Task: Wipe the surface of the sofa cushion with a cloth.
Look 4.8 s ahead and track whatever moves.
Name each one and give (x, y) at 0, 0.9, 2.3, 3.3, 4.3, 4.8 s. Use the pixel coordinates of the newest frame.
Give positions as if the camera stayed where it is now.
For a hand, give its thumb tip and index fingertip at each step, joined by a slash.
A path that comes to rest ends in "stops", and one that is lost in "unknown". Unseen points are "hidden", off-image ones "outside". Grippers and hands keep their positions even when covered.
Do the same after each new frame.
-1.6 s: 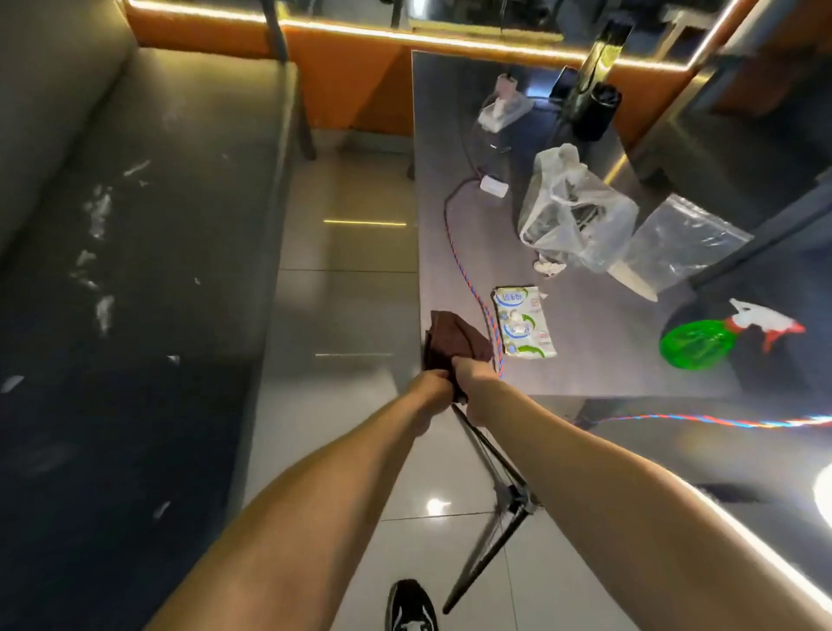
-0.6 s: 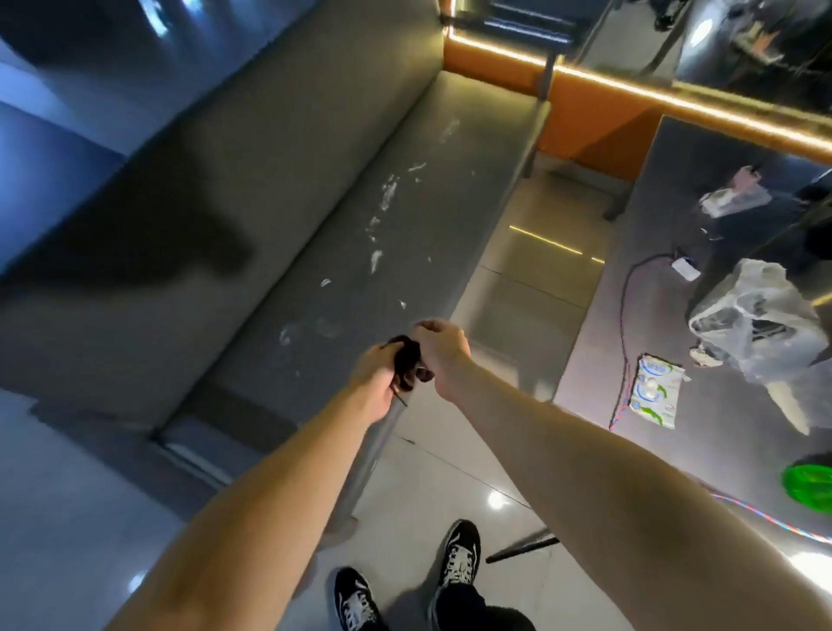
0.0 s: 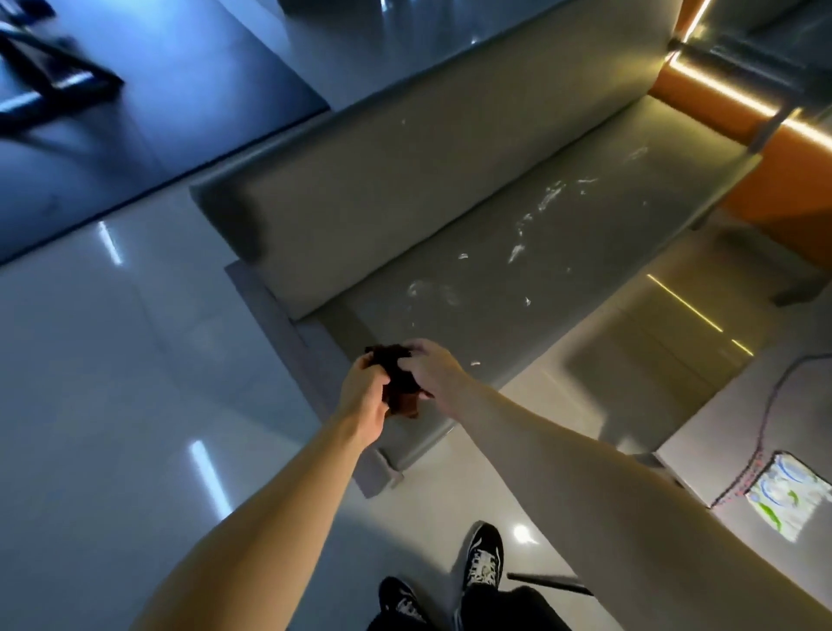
dark brown cloth: (397, 379) (436, 387) (428, 423) (444, 436) (454, 434) (440, 444)
left hand: (390, 386)/(394, 358) (419, 405)/(418, 394) (424, 438)/(416, 421) (423, 450)/(424, 428) stops
right hand: (400, 363)/(397, 346) (448, 379)/(436, 364) (427, 432)/(422, 416) (451, 444)/(451, 433) (460, 428)/(459, 422) (444, 441)/(449, 435)

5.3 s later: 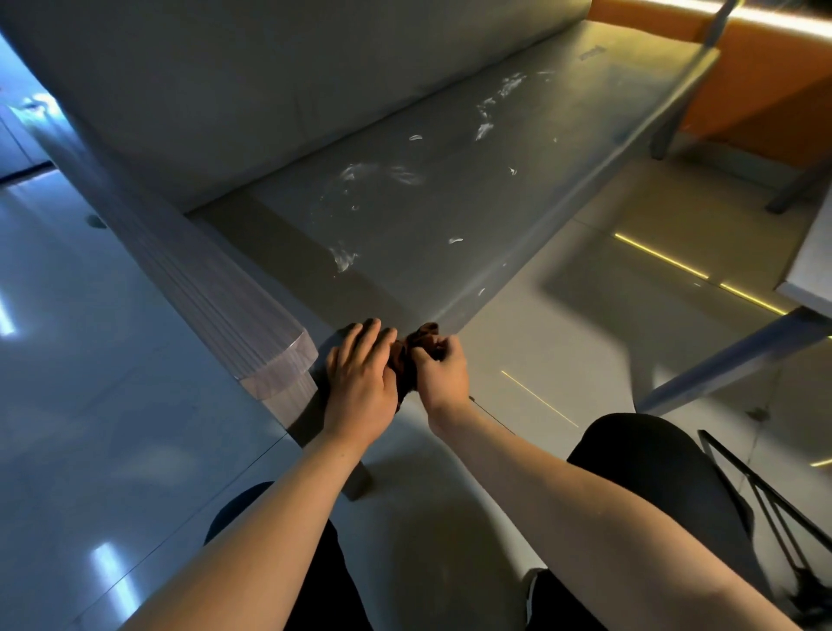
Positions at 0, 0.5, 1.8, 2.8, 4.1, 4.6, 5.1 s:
dark brown cloth: (415, 354) (426, 353) (463, 322) (425, 372) (461, 316) (457, 326) (449, 325)
left hand: (384, 366)/(391, 331) (369, 369)/(378, 336) (395, 364)/(389, 325) (411, 345)/(404, 314) (430, 329)/(423, 299) stops
right hand: (415, 353)/(421, 348) (435, 348)/(440, 333) (474, 316)/(478, 303) (436, 371)/(435, 358) (477, 304)/(482, 292) (471, 307)/(469, 303) (466, 302)/(462, 299)

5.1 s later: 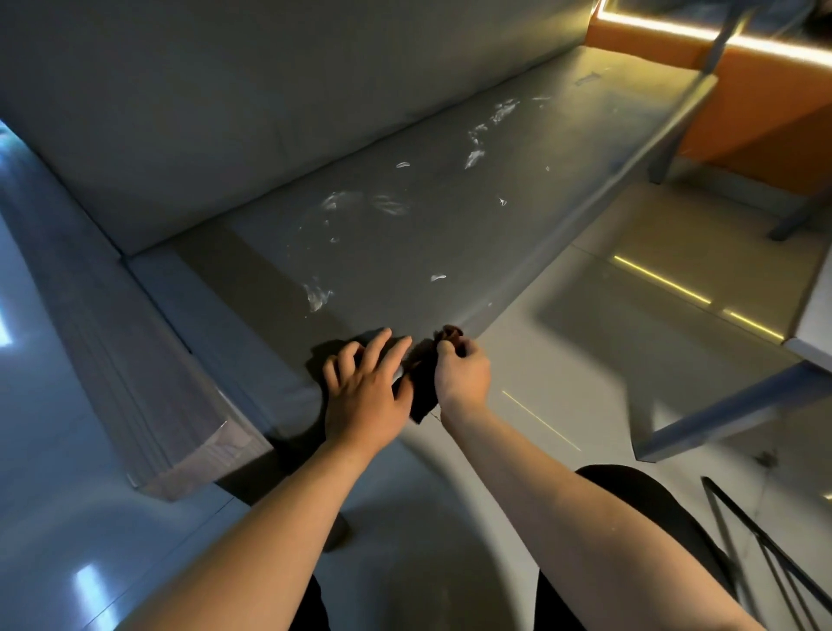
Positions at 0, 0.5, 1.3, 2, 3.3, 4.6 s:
dark brown cloth: (429, 371) (430, 373) (374, 328) (342, 273) (359, 325) (470, 314)
left hand: (404, 380)/(402, 343) (406, 378)/(401, 344) (352, 368)/(346, 335) (320, 367)/(304, 357) (363, 372)/(352, 339) (446, 338)/(446, 302)
right hand: (447, 346)/(443, 342) (448, 354)/(443, 351) (394, 312)/(392, 287) (370, 288)/(348, 262) (388, 350)/(360, 333) (470, 317)/(467, 294)

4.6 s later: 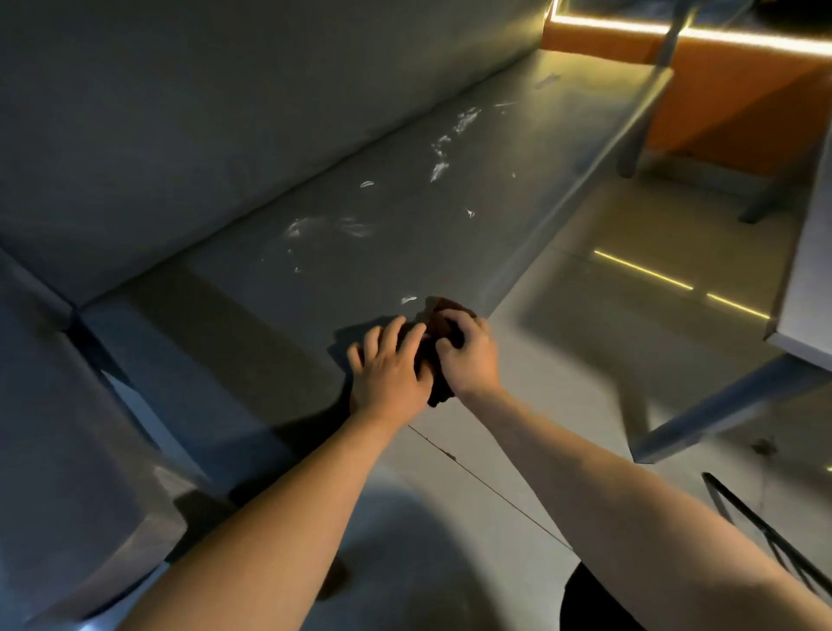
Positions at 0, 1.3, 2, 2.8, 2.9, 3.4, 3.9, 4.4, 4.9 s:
dark brown cloth: (443, 336) (482, 323) (490, 324) (471, 332) (458, 297) (431, 264) (416, 274) (391, 300) (388, 303)
left hand: (420, 364)/(418, 326) (420, 363)/(418, 330) (418, 365)/(417, 332) (407, 353)/(399, 318) (403, 344)/(382, 310) (392, 337)/(376, 313) (377, 344)/(366, 311) stops
right hand: (443, 339)/(439, 315) (490, 318)/(494, 304) (502, 321)/(505, 310) (485, 306)/(485, 295) (461, 297)/(455, 284) (439, 290)/(428, 269) (437, 304)/(417, 285) (418, 328)/(399, 314) (415, 325)/(388, 324)

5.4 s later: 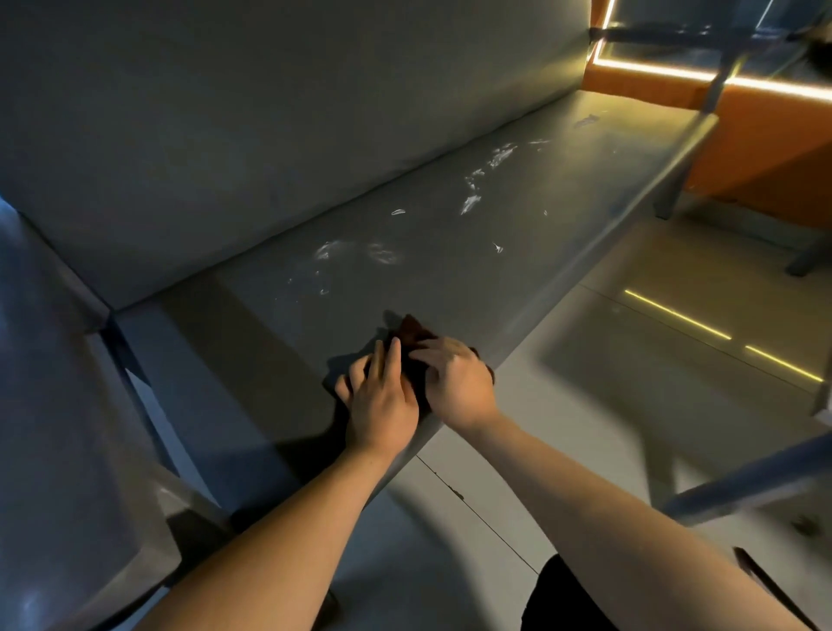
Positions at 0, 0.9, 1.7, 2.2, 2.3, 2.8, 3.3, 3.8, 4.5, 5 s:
dark brown cloth: (415, 342) (446, 342) (432, 284) (332, 296) (349, 293) (255, 289) (334, 285) (301, 274) (311, 279) (283, 275)
left hand: (400, 379)/(393, 349) (421, 380)/(407, 346) (401, 352)/(387, 316) (356, 333)/(335, 289) (354, 328)/(350, 290) (241, 312)/(229, 285) (315, 317)/(334, 283) (302, 307)/(310, 274) (307, 314)/(322, 288) (281, 302)/(287, 275)
right hand: (439, 374)/(414, 361) (475, 361)/(453, 343) (438, 304)/(428, 278) (349, 301)/(333, 287) (362, 298)/(350, 283) (353, 308)/(350, 296) (359, 302)/(357, 282) stops

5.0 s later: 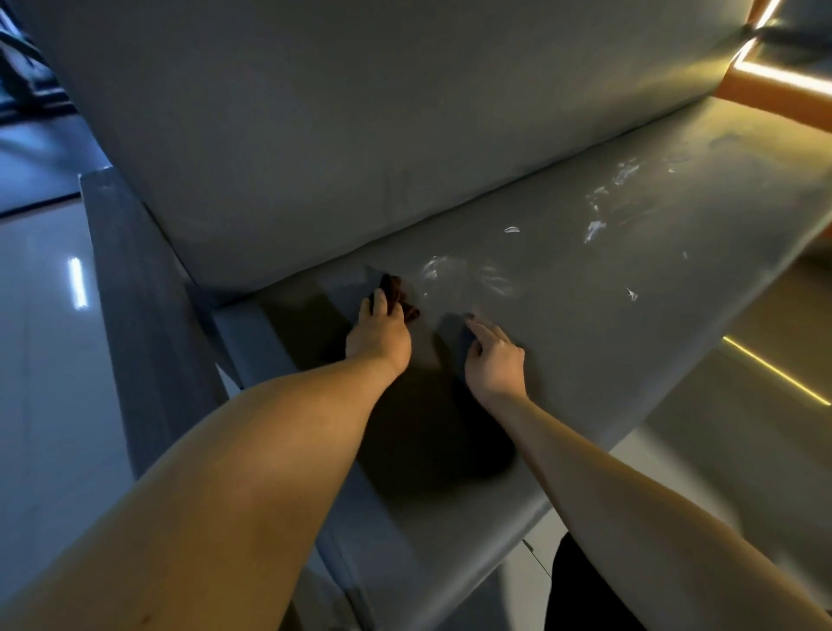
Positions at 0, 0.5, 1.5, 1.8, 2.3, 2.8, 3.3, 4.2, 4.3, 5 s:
dark brown cloth: (395, 297) (397, 298) (447, 271) (448, 275) (401, 259) (391, 240) (482, 278) (517, 279) (515, 284) (487, 265)
left hand: (391, 329)/(397, 296) (380, 318)/(394, 294) (438, 293)/(446, 270) (424, 289)/(444, 267) (390, 278)/(400, 256) (381, 268)/(388, 238) (472, 290)/(489, 277) (507, 293)/(525, 262) (489, 287)/(504, 256) (458, 305)/(446, 276)
right hand: (480, 343)/(471, 320) (482, 344)/(470, 324) (476, 321)/(473, 301) (482, 321)/(473, 300) (480, 320)/(471, 301) (475, 321)/(470, 304) (492, 318)/(481, 300) (517, 291)/(520, 269) (512, 305)/(511, 275) (494, 298)/(478, 266)

